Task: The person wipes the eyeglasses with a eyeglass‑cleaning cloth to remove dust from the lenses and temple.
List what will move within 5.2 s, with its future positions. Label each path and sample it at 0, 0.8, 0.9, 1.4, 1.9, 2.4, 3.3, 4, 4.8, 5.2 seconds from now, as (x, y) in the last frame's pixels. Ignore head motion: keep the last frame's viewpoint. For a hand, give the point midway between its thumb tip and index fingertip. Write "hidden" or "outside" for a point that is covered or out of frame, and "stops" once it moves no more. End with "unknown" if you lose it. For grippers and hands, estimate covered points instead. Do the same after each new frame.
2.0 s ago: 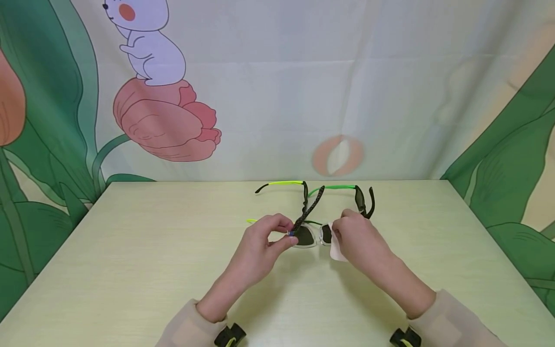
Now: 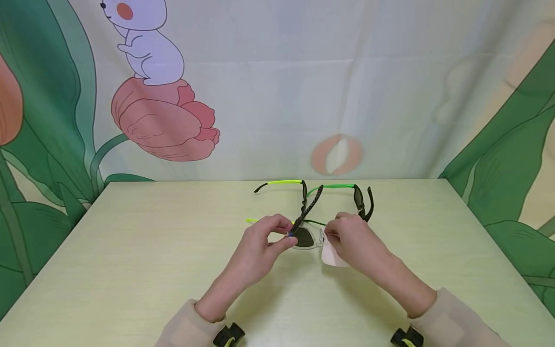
clear-framed sunglasses with black temples: (317, 235) (312, 239) (311, 239) (309, 244) (308, 249) (306, 249) (302, 256) (298, 255) (296, 230) (292, 228)
pale pink cleaning cloth: (331, 253) (332, 247) (328, 242) (323, 234) (334, 242) (343, 219) (339, 230) (333, 269) (318, 262) (310, 260)
left hand: (287, 231) (281, 229) (280, 229) (277, 230) (274, 231) (271, 228) (267, 231) (271, 217) (276, 218) (283, 218)
right hand: (316, 230) (315, 226) (314, 222) (312, 224) (324, 226) (334, 233) (332, 235) (328, 245) (314, 248) (306, 249)

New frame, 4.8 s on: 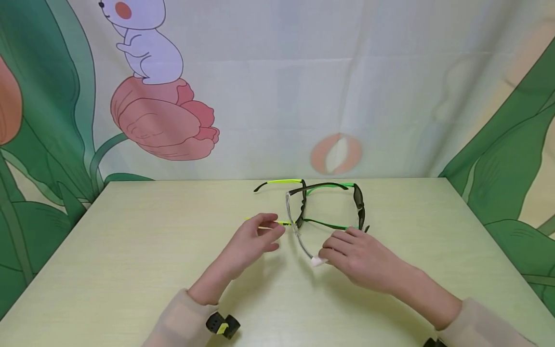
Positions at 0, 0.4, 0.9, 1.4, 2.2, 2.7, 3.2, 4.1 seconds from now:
clear-framed sunglasses with black temples: (295, 229) (292, 227) (288, 227) (282, 228) (273, 222) (273, 223) stops
pale pink cleaning cloth: (317, 261) (309, 259) (303, 261) (298, 264) (325, 246) (321, 253) (314, 260) (307, 260)
right hand: (313, 247) (305, 248) (301, 250) (297, 254) (318, 238) (313, 246) (305, 251) (304, 251)

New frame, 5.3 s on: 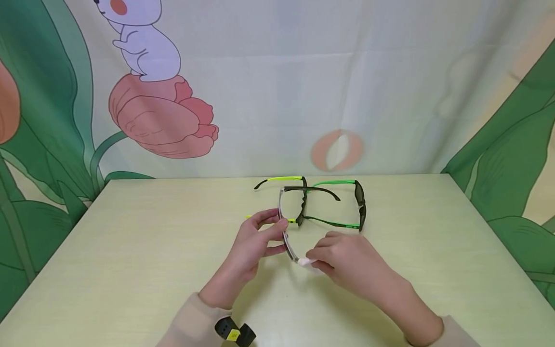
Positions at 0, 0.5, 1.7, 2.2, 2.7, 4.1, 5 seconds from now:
clear-framed sunglasses with black temples: (283, 227) (276, 226) (274, 233) (286, 241) (292, 247) (296, 250) (288, 244)
pale pink cleaning cloth: (305, 261) (308, 258) (353, 215) (342, 224) (335, 224) (332, 225) (348, 228)
left hand: (277, 211) (271, 208) (270, 216) (282, 221) (288, 225) (294, 228) (284, 222)
right hand: (301, 253) (303, 251) (337, 202) (326, 210) (319, 212) (317, 216) (331, 217)

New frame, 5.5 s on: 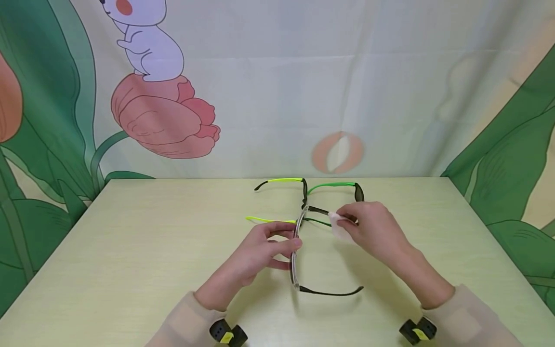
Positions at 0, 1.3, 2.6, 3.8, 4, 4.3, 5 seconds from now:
clear-framed sunglasses with black temples: (294, 248) (296, 252) (251, 220) (239, 213) (240, 211) stops
pale pink cleaning cloth: (338, 227) (333, 227) (358, 228) (358, 230) stops
left hand: (291, 227) (295, 229) (249, 206) (239, 203) (240, 199) stops
right hand: (324, 217) (320, 218) (340, 215) (344, 216) stops

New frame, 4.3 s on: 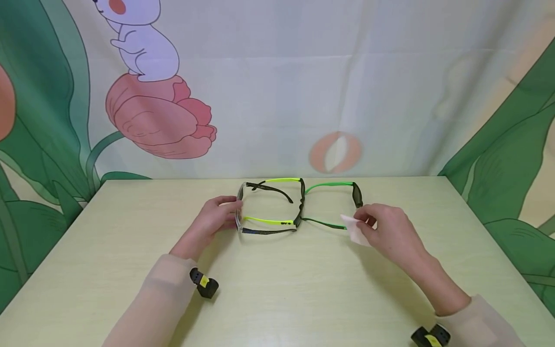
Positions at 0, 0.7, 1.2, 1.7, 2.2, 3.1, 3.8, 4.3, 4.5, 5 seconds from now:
black sunglasses with neon yellow temples: (302, 201) (302, 201) (302, 201) (302, 201) (302, 202) (305, 201) (316, 188) (325, 197) (326, 198) (326, 201)
pale pink cleaning cloth: (354, 231) (353, 232) (354, 232) (352, 235) (348, 236) (345, 232) (336, 224) (329, 221) (325, 222) (324, 225)
left hand: (238, 197) (240, 199) (248, 195) (277, 214) (284, 217) (287, 211) (291, 206) (297, 215) (299, 216) (301, 220)
right hand: (342, 218) (341, 219) (340, 218) (338, 222) (336, 223) (334, 215) (327, 211) (320, 208) (316, 212) (314, 212)

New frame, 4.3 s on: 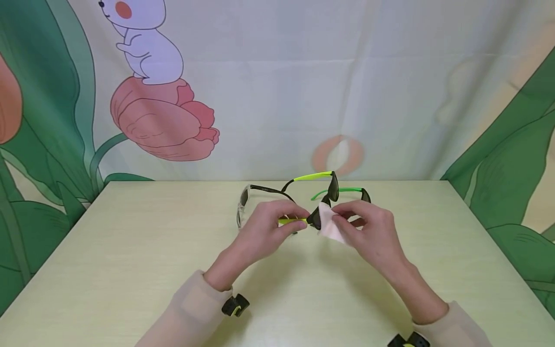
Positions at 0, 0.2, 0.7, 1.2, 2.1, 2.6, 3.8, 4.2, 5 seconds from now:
black sunglasses with neon yellow temples: (327, 200) (328, 201) (327, 204) (326, 210) (324, 209) (325, 214) stops
pale pink cleaning cloth: (330, 224) (327, 225) (326, 227) (329, 223) (327, 229) (330, 230) (328, 233) (327, 235) (322, 239)
left hand: (299, 217) (301, 218) (303, 223) (301, 224) (300, 227) (298, 231) stops
right hand: (321, 211) (318, 214) (316, 215) (318, 211) (316, 221) (316, 221) (314, 223) (314, 224) (310, 228)

